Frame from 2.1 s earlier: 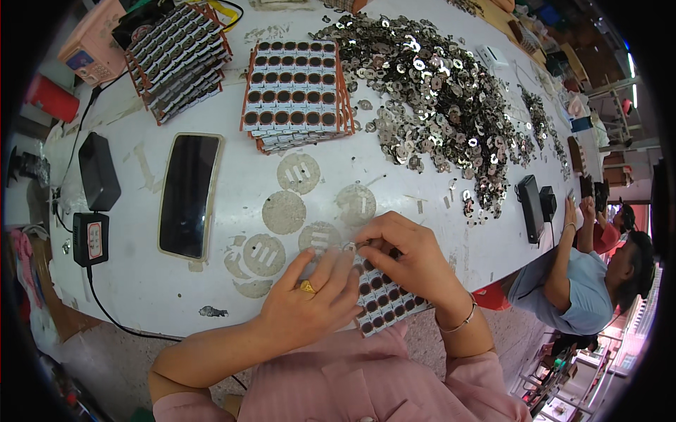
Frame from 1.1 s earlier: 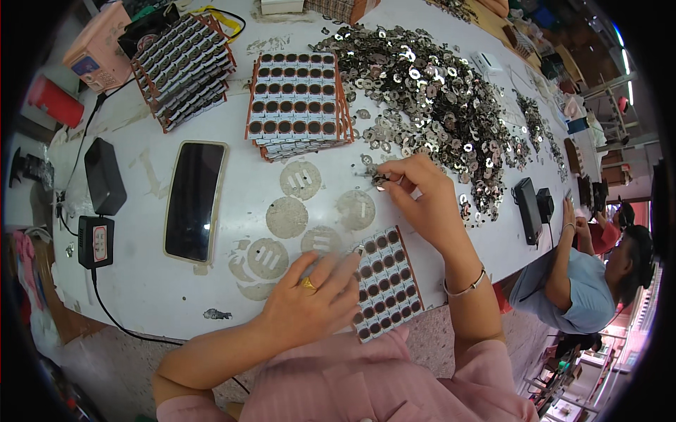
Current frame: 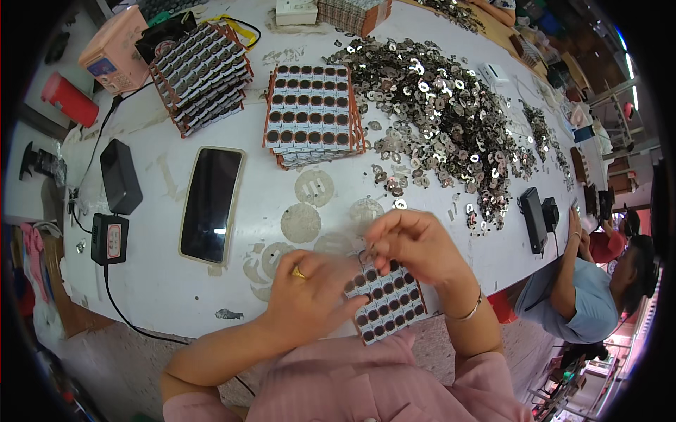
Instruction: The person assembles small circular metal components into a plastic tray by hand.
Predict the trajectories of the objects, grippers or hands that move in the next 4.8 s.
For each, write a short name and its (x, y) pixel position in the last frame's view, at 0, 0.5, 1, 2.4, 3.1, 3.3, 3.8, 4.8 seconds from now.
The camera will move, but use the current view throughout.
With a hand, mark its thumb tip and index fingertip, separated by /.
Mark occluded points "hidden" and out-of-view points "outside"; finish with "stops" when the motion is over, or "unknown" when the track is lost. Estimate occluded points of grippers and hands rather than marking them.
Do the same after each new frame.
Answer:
small round metal disc: (400, 205) (400, 205) (400, 205) (405, 198) (375, 242) (373, 243) (373, 244) (382, 243)
right hand: (376, 243)/(364, 235) (383, 253)/(376, 246) (378, 252)/(372, 243) (409, 207)/(408, 195) (396, 254)/(383, 246) (392, 241)/(386, 233) (389, 243)/(383, 234) (392, 208)/(383, 189)

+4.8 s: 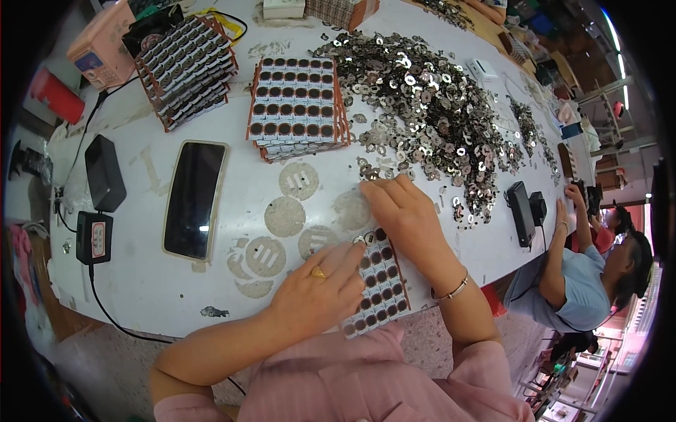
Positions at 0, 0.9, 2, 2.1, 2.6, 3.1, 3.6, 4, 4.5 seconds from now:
small round metal disc: (365, 184) (383, 232) (372, 228) stops
small round metal disc: hidden hidden hidden hidden (380, 164) (358, 253) (340, 276) (315, 277) (317, 278)
left hand: (354, 298)/(348, 280) (353, 293)/(359, 268) (360, 298)/(359, 268) (359, 298)/(359, 267) (356, 297)/(360, 266) (353, 275)/(356, 255) (327, 304)/(320, 252) (327, 304)/(313, 251) (325, 307)/(312, 253)
right hand: (378, 202)/(369, 182) (386, 232)/(385, 230) (394, 192)/(386, 180) (398, 194)/(392, 179) (394, 181)/(386, 162) (363, 263)/(358, 249) (357, 280)/(350, 271) (328, 279)/(325, 271) (324, 286)/(325, 275)

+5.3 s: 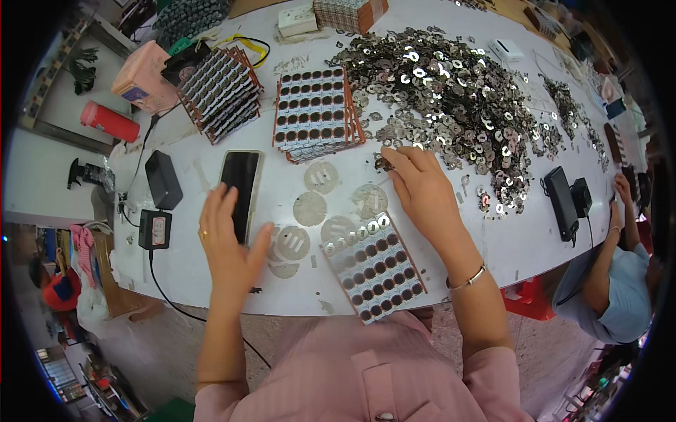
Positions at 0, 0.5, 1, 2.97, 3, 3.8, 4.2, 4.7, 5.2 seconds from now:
small round metal disc: hidden (380, 163) (385, 170) (359, 236) (358, 238) (361, 246) (361, 251) hidden hidden
small round metal disc: hidden hidden hidden hidden hidden hidden hidden (375, 155) (360, 230)
left hand: (273, 230)/(241, 193) (254, 199)/(231, 172) (249, 194)/(224, 162) (353, 286)/(348, 267) (353, 286)/(348, 268) (361, 287)/(356, 266) (365, 291)/(359, 270) (357, 290)/(353, 274) (350, 276)/(343, 244)
right hand: (398, 173)/(393, 156) (393, 181)/(388, 169) (394, 181)/(388, 169) (366, 240)/(364, 232) (365, 242)/(363, 234) (370, 251)/(369, 239) (369, 257)/(371, 247) (392, 175)/(378, 155) (363, 237)/(357, 207)

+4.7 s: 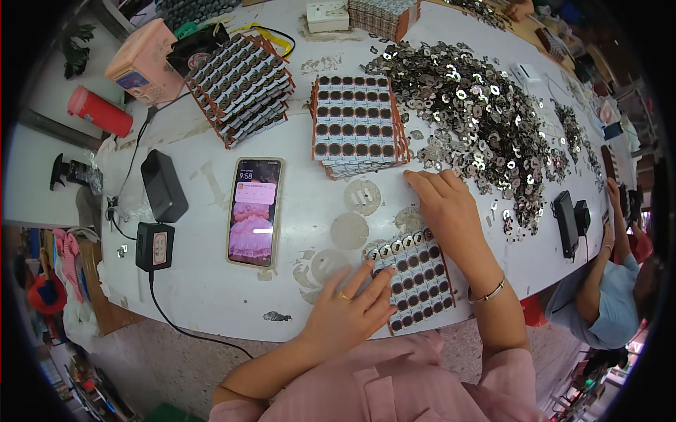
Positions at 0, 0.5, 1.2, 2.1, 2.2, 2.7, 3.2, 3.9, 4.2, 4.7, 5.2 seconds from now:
small round metal disc: (408, 174) (401, 254) (402, 258) (407, 259) (408, 259) (398, 264) (392, 267) (399, 265) stops
small round metal disc: hidden hidden hidden (428, 206) (428, 206) (428, 206) (428, 206) (430, 207) (416, 236) (408, 260) (406, 260)
left hand: (386, 310)/(383, 295) (387, 300)/(384, 270) (388, 295)/(390, 275) (387, 306)/(381, 278) (387, 307)/(382, 279) (386, 304)/(380, 281) (387, 305)/(384, 282) (388, 303)/(397, 276) (388, 301)/(395, 274) (377, 294)/(372, 258) (344, 274)/(331, 238)
right hand: (424, 196)/(414, 175) (405, 262)/(402, 232) (410, 265)/(409, 257) (409, 271)/(411, 245) (410, 271)/(409, 249) (405, 264)/(402, 258) (406, 270)/(401, 264) (438, 206)/(440, 196) (426, 238)/(424, 225) (415, 268)/(410, 256) (412, 267)/(413, 254)

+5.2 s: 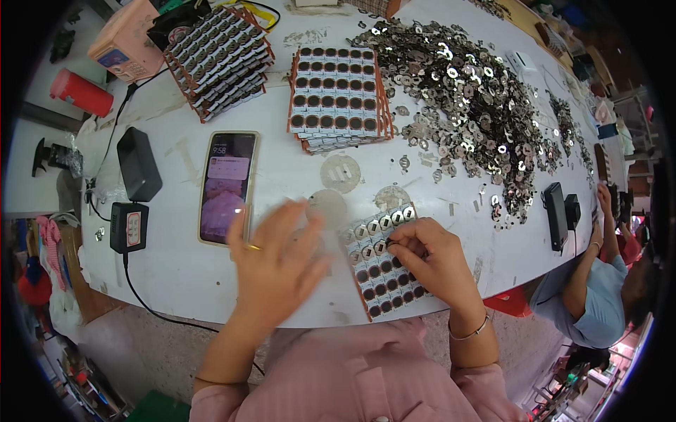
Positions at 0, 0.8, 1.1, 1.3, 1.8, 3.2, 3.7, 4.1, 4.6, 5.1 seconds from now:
small round metal disc: hidden hidden hidden hidden (405, 162) (405, 162) (415, 166) (397, 238) (389, 238) (401, 236)
left hand: (323, 255)/(309, 216) (376, 293)/(377, 262) (377, 292)/(378, 261) (377, 292)/(378, 261) (378, 292)/(377, 260) (376, 291)/(373, 263) (374, 286)/(373, 259) (372, 284)/(380, 254) (369, 283)/(377, 253) (380, 285)/(385, 251)
right hand: (396, 250)/(397, 236) (398, 249)/(396, 241) (403, 249)/(401, 235) (394, 255)/(391, 238) (402, 258)/(400, 242) (395, 254)/(396, 244) (425, 168)/(416, 153) (406, 242)/(399, 227) (400, 241)/(392, 229) (406, 242)/(408, 229)

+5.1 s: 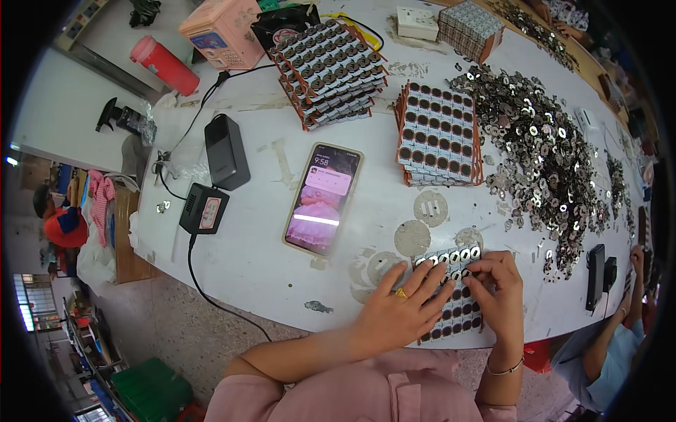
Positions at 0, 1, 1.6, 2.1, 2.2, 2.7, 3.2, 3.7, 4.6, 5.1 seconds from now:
small round metal disc: hidden hidden (495, 222) (464, 267) (468, 272) (473, 275) (477, 268) (463, 271) (443, 260) (467, 263)
left hand: (436, 315)/(449, 284) (436, 313)/(449, 283) (434, 318)/(449, 287) (427, 312)/(441, 286) (427, 310)/(442, 283) (385, 255)/(380, 211) (421, 276)/(420, 229) (445, 295)/(455, 264) (426, 274)/(428, 266) (434, 287)/(442, 271)
right hand: (468, 280)/(473, 268) (496, 200)/(497, 174) (498, 232)/(497, 217) (473, 270)/(472, 249) (475, 271)/(475, 247) (480, 276)/(477, 260) (482, 272)/(483, 254) (466, 279)/(471, 256) (454, 281)/(454, 254) (467, 275)/(470, 255)

